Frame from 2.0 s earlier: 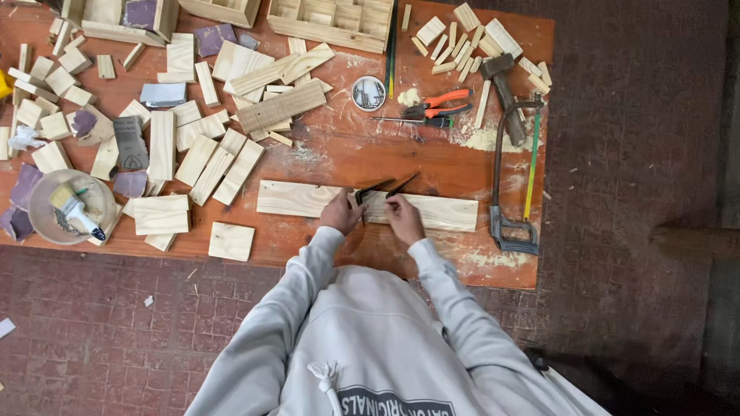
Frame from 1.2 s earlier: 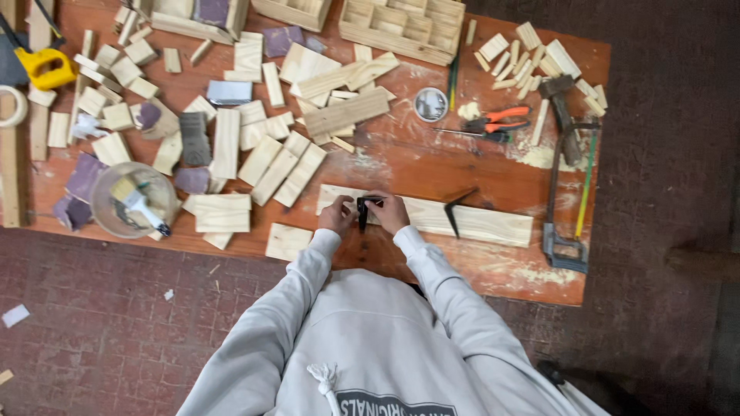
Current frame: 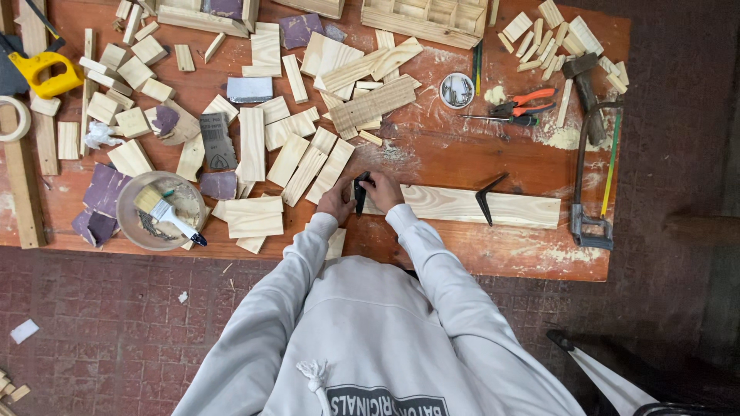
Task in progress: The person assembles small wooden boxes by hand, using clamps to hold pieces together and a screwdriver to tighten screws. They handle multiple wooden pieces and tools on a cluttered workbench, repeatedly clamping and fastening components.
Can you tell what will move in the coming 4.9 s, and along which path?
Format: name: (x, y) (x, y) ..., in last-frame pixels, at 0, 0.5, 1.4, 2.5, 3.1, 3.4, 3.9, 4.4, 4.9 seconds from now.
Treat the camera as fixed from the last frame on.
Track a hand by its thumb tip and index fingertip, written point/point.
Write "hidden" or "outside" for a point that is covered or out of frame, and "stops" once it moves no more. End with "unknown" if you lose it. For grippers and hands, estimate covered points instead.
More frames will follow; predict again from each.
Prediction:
black metal shelf bracket: (360, 191) (360, 189) (365, 189) (381, 190) stops
left hand: (355, 200)/(351, 177) (354, 199)/(353, 178) (361, 200)/(357, 189) (449, 144)/(443, 145) (455, 138)/(448, 144) (453, 138)/(447, 140) (456, 174)/(452, 168) (420, 210)/(414, 209) (423, 216)/(421, 214)
right hand: (361, 181)/(364, 181) (361, 180)/(365, 179) (364, 179)/(370, 178) (464, 116)/(461, 101) (459, 112)/(460, 110) (461, 108)/(460, 112) (459, 170)/(457, 174) (421, 213)/(419, 216) (430, 218)/(428, 220)

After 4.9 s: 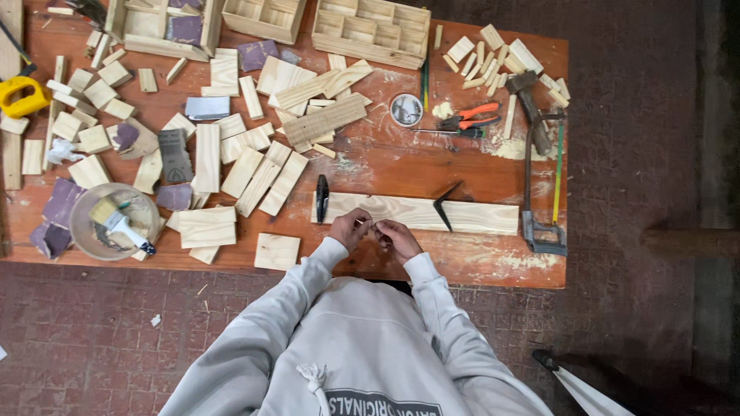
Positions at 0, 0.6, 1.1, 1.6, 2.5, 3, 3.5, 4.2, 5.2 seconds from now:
screwdriver with green and black handle: (450, 132) (450, 132) (446, 144) (431, 176) (350, 216) (353, 216) (352, 197) (340, 189) hidden
left hand: (371, 223)/(369, 221) (428, 182)/(423, 179) (428, 186)/(425, 182) (354, 215)/(351, 211) (319, 197)/(319, 194) (319, 198)/(320, 195) (323, 199)/(323, 195) stops
right hand: (375, 223)/(374, 226) (461, 149)/(471, 135) (466, 154)/(469, 141) (443, 187)/(446, 179) (367, 224)/(370, 218) (368, 223)/(371, 216) (369, 204)/(371, 199) (352, 192)/(352, 188) (325, 181)/(330, 192)

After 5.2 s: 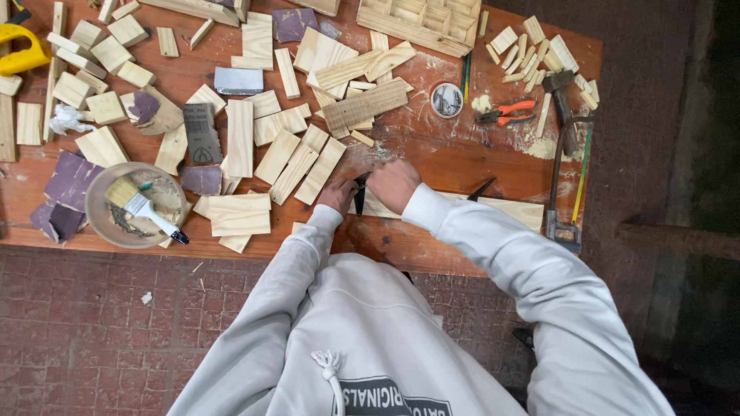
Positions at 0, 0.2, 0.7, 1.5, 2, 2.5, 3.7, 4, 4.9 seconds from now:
left hand: (357, 189)/(355, 186) (356, 188)/(353, 187) (357, 188)/(356, 186) (358, 190)/(354, 189) (357, 190)/(356, 188) (358, 188)/(356, 187) (366, 200)/(358, 173) stops
right hand: (378, 178)/(383, 189) (374, 179)/(371, 174) (369, 183)/(373, 195) (364, 179)/(367, 184) (375, 179)/(378, 191) (380, 187)/(383, 187) (369, 175)/(375, 181) (370, 175)/(375, 182) (377, 180)/(381, 186)

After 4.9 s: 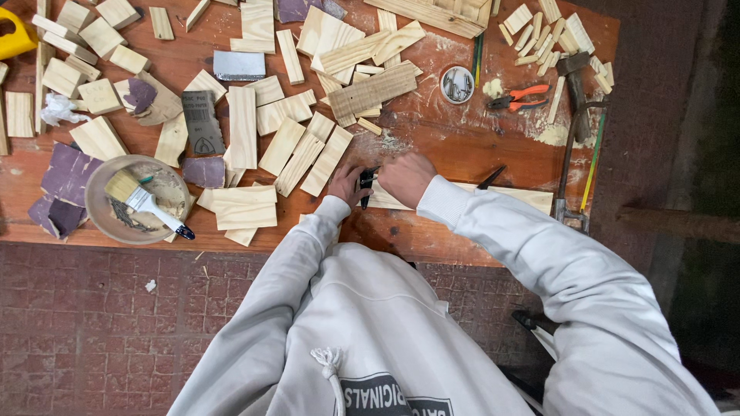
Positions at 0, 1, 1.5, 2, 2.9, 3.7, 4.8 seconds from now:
left hand: (374, 193)/(366, 167) (373, 193)/(366, 168) (374, 193)/(363, 167) (365, 184)/(360, 178) (364, 184)/(362, 180) stops

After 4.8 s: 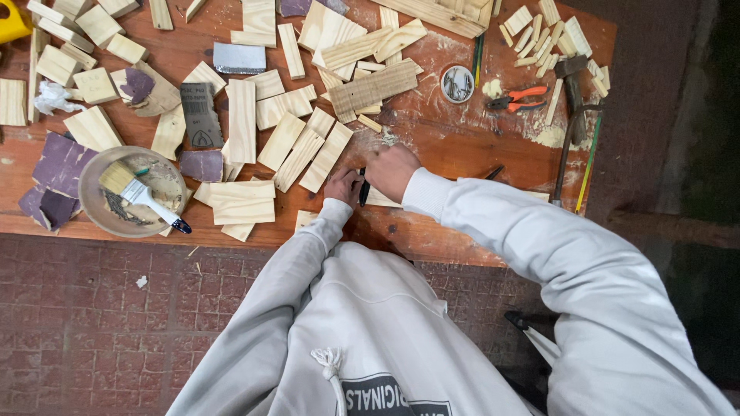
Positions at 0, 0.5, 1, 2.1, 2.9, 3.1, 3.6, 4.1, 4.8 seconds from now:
screwdriver with green and black handle: hidden hidden hidden (404, 205) (373, 149) (372, 147) (372, 147) (373, 146) (374, 153)
right hand: (378, 168)/(381, 173) (390, 175)/(395, 180) (401, 177)/(403, 180) (429, 226)/(432, 223) (370, 168)/(381, 175) (371, 168)/(375, 171) (373, 168)/(369, 166) (373, 168)/(369, 165) (378, 172)/(378, 159)

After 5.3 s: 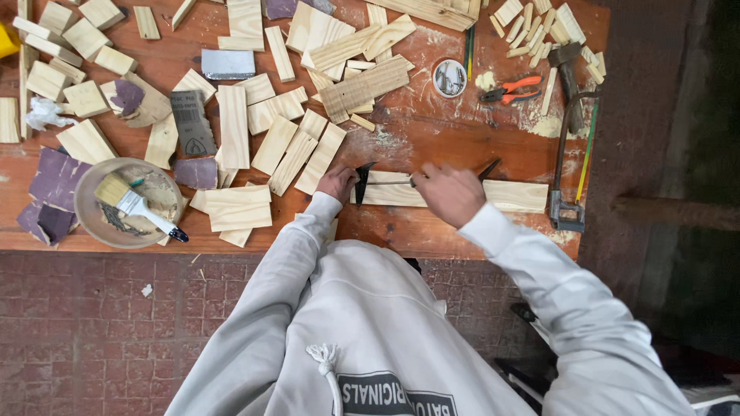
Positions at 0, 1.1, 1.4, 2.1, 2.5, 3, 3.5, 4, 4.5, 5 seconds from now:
screwdriver with green and black handle: (398, 183) (384, 172) hidden hidden hidden hidden hidden hidden hidden hidden
right hand: (421, 189)/(421, 183) (400, 173)/(399, 172) (384, 171)/(387, 175) (374, 172)/(379, 179) (374, 169)/(376, 168) (377, 171)/(386, 178) (384, 168)/(384, 166) (374, 171)/(382, 183) (373, 175)/(378, 181) (362, 176)/(367, 186)

